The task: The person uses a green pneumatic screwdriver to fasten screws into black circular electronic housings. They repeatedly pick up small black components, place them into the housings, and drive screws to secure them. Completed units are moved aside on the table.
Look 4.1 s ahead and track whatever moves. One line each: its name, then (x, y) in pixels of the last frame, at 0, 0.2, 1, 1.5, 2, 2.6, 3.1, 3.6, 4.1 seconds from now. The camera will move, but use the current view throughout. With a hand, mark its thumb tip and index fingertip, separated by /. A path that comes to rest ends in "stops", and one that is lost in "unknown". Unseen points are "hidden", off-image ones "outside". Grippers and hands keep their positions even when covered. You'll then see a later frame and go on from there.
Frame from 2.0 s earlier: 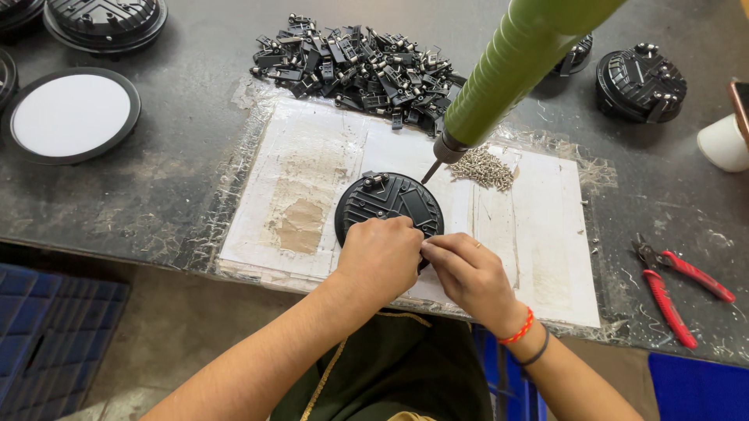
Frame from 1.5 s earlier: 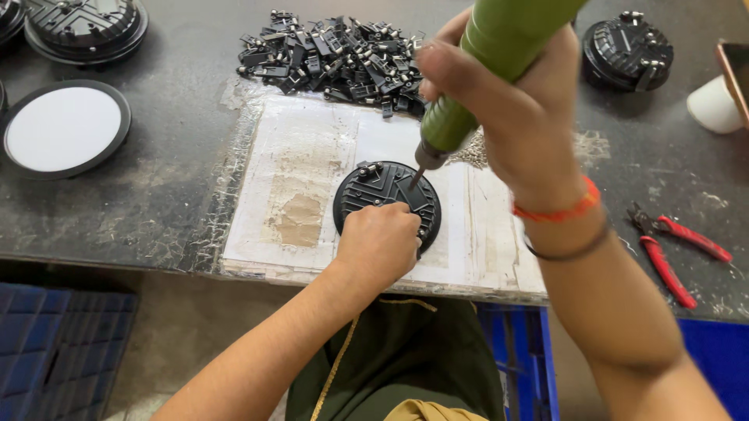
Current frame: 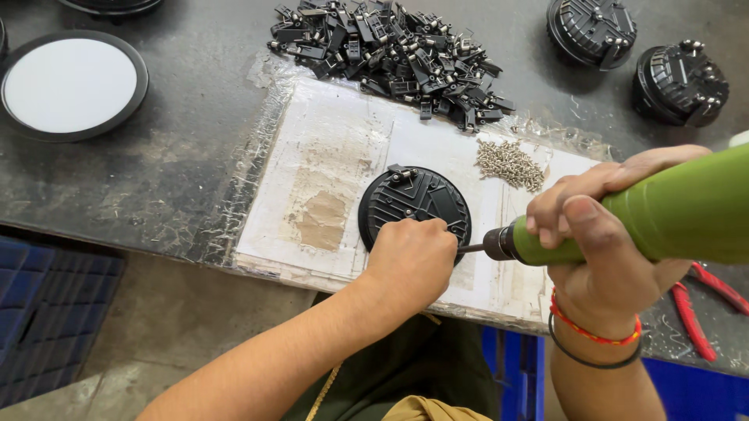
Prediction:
green pneumatic screwdriver: (638, 213) (634, 201) (633, 87) (633, 87) (633, 87) (633, 87) (517, 54) (658, 186) (655, 189)
round black housing with white face: (414, 218) (413, 219) (418, 216) (421, 217) (425, 217) stops
left hand: (438, 255)/(434, 259) (441, 252)/(435, 256) (432, 256)/(419, 228) (402, 191)/(391, 183) (404, 187)/(393, 180) (407, 186)/(396, 182) (403, 182)/(393, 176) (410, 184)/(399, 176) (412, 184)/(400, 177)
right hand: (582, 193)/(623, 182) (564, 182)/(608, 163) (575, 175)/(563, 165) (519, 190)/(522, 185) (518, 202)/(520, 196) (465, 252)/(469, 255) (538, 54)/(550, 37) (621, 162)/(656, 159) (617, 171)/(646, 172)

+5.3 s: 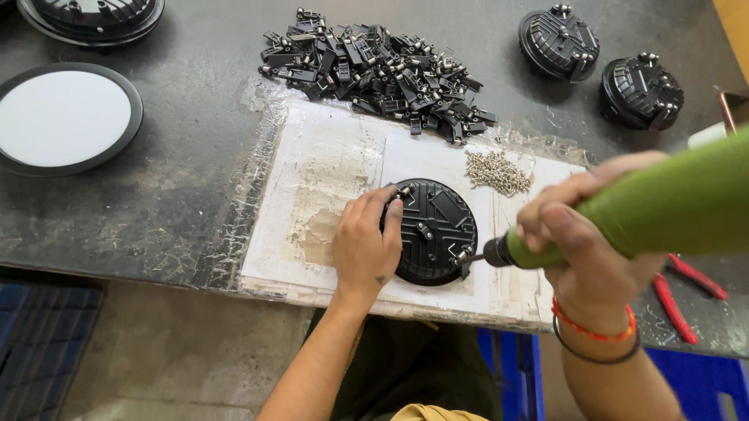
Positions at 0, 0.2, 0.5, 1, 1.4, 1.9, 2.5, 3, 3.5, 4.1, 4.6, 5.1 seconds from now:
green pneumatic screwdriver: (626, 213) (656, 153) (630, 66) stops
round black housing with white face: (426, 232) (442, 249) (461, 261) (516, 317) (536, 323) (531, 343) outside outside outside outside stops
left hand: (398, 203)/(393, 189) (400, 201)/(392, 182) (403, 204)/(399, 176) (413, 232)/(414, 212) (404, 227)/(409, 209) (402, 234)/(405, 216) (371, 207)/(365, 202) (375, 214)/(366, 215) (380, 211)/(372, 212) (242, 173)/(248, 145) (87, 178)/(66, 100) outside
right hand: (557, 203)/(594, 182) (561, 184)/(576, 161) (574, 209)/(516, 187) (445, 329)/(454, 303) (447, 346)/(463, 295) (447, 345)/(450, 324) (660, 254)/(640, 234) (555, 32)/(525, 21) outside/(489, 25) (536, 252)/(524, 249) (521, 253)/(514, 249) (510, 261)/(505, 256)

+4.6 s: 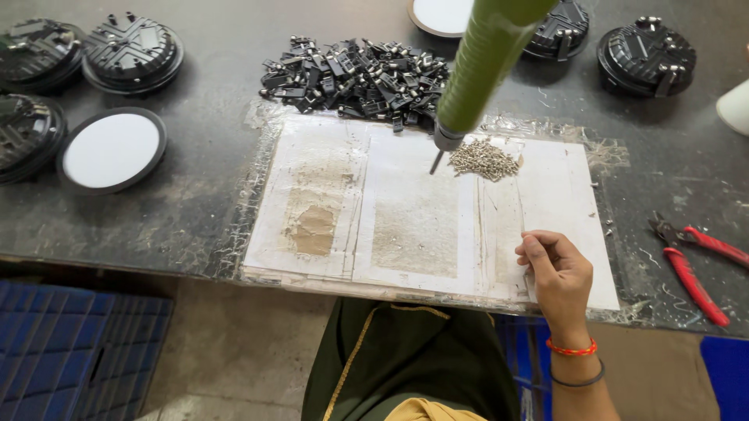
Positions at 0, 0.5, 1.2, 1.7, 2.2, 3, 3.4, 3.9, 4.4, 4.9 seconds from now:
green pneumatic screwdriver: (482, 64) (482, 64) (482, 64) (482, 64) (482, 64) (577, 59) (609, 44) (635, 62) (600, 84) (577, 89)
round black housing with white face: (111, 150) (111, 150) (111, 150) (108, 146) (156, 143) (394, 234) (410, 234) (387, 223) (392, 219) (389, 217)
left hand: (90, 182)/(78, 131) (154, 15)/outside (170, 123)/(119, 94) (168, 131)/(128, 121) (82, 137)/(111, 152) (385, 199)/(381, 179) (455, 249)/(401, 194) (421, 267)/(413, 189) (429, 251)/(403, 196) (430, 253)/(403, 203)
right hand: (530, 240)/(524, 237) (522, 250)/(518, 246) (527, 246)/(523, 241) (523, 245)/(521, 240) (537, 197)/(534, 181) (482, 141)/(491, 109) (494, 129)/(507, 110) (497, 155)/(504, 134) (465, 171)/(471, 163) (447, 179)/(463, 163)

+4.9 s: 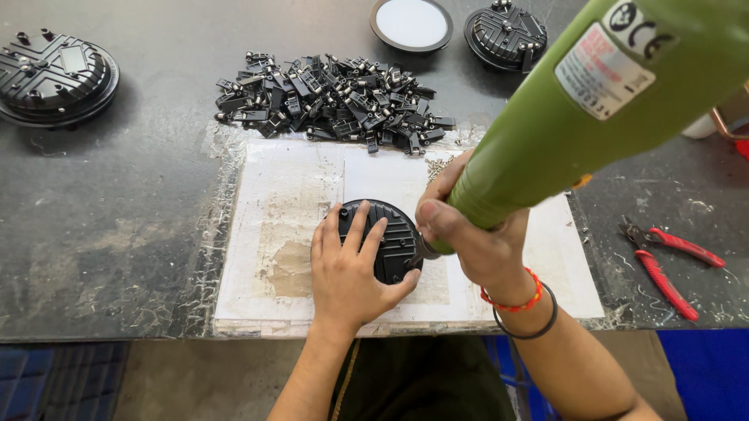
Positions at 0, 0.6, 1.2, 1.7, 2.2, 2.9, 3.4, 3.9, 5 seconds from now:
green pneumatic screwdriver: (562, 117) (565, 134) (567, 106) (476, 62) stops
round black housing with white face: (371, 248) (367, 250) (373, 245) (371, 241) (371, 241) (371, 241) (371, 241) (371, 241) (361, 233)
small black spring clip: hidden hidden hidden hidden hidden (399, 299) (404, 289) (406, 303) (383, 258)
left hand: (411, 271)/(379, 222) (411, 272)/(377, 219) (413, 265)/(377, 213) (323, 122)/(300, 124) (321, 121)/(299, 118) (408, 307)/(396, 283) (397, 296)/(394, 286) (395, 310)/(393, 305) (379, 248)/(358, 244)
right hand: (429, 205)/(444, 187) (420, 222)/(437, 195) (438, 220)/(443, 184) (550, 250)/(542, 235) (423, 289)/(423, 275) (419, 300)/(412, 285) (420, 292)/(421, 278) (421, 302)/(418, 296) (383, 275)/(402, 272)

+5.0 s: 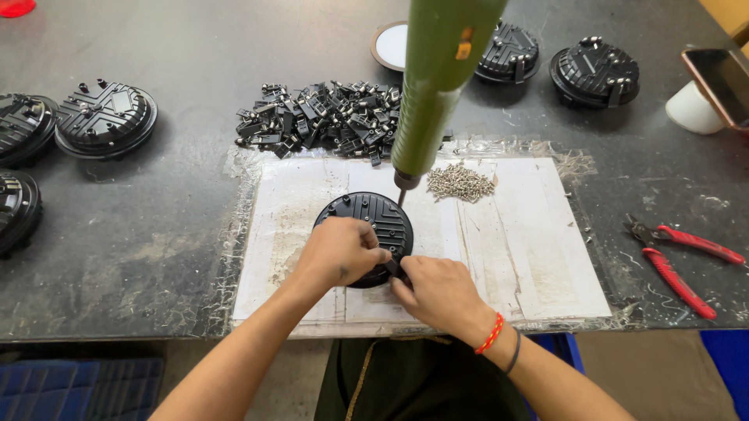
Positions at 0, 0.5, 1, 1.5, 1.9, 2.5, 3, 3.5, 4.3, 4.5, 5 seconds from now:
green pneumatic screwdriver: (435, 80) (435, 80) (435, 80) (435, 80) (435, 80) (435, 80) (435, 80) (435, 80) (488, 101) (581, 114) (585, 148)
round black housing with white face: (364, 239) (362, 238) (361, 240) (377, 252) (390, 241) (387, 243) (386, 243) (383, 244) stops
small black spring clip: (393, 267) (398, 275) (394, 273) (404, 286) (413, 274) (415, 281) stops
left hand: (389, 258)/(369, 254) (379, 263)/(374, 256) (388, 252)/(377, 241) (397, 277)/(387, 283) (409, 261)/(399, 264) (414, 271)/(405, 273) (417, 271)/(405, 273) (421, 272)/(408, 273) stops
right hand: (394, 283)/(413, 281) (398, 287)/(416, 283) (401, 249)/(397, 242) (414, 272)/(409, 268) (500, 177)/(491, 170) (497, 189)/(493, 184) (508, 192)/(506, 190) (461, 242)/(457, 233) (411, 150)/(434, 103) (476, 141)/(508, 120) (476, 176)/(508, 165)

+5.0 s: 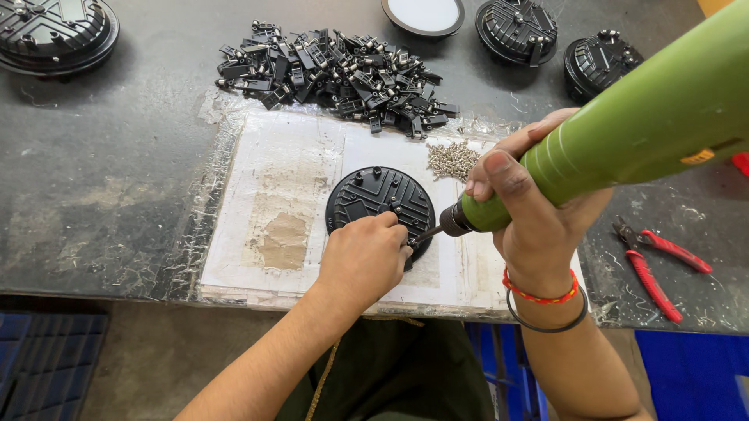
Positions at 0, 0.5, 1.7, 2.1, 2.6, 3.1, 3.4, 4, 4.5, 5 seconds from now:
green pneumatic screwdriver: (609, 138) (588, 172) (454, 49) (454, 49) (454, 49) (454, 49) (454, 49) (454, 49) (454, 49) (589, 145)
left hand: (409, 251)/(394, 251) (412, 256)/(400, 257) (411, 265)/(375, 210) stops
right hand: (496, 153)/(533, 145) (488, 180)/(528, 163) (540, 159)/(514, 157) (495, 186)/(491, 180) (494, 192)/(492, 188) (420, 258)/(414, 249) (420, 253)/(416, 246) (424, 256)/(416, 254) (535, 172)/(559, 114) (490, 161)/(534, 137)

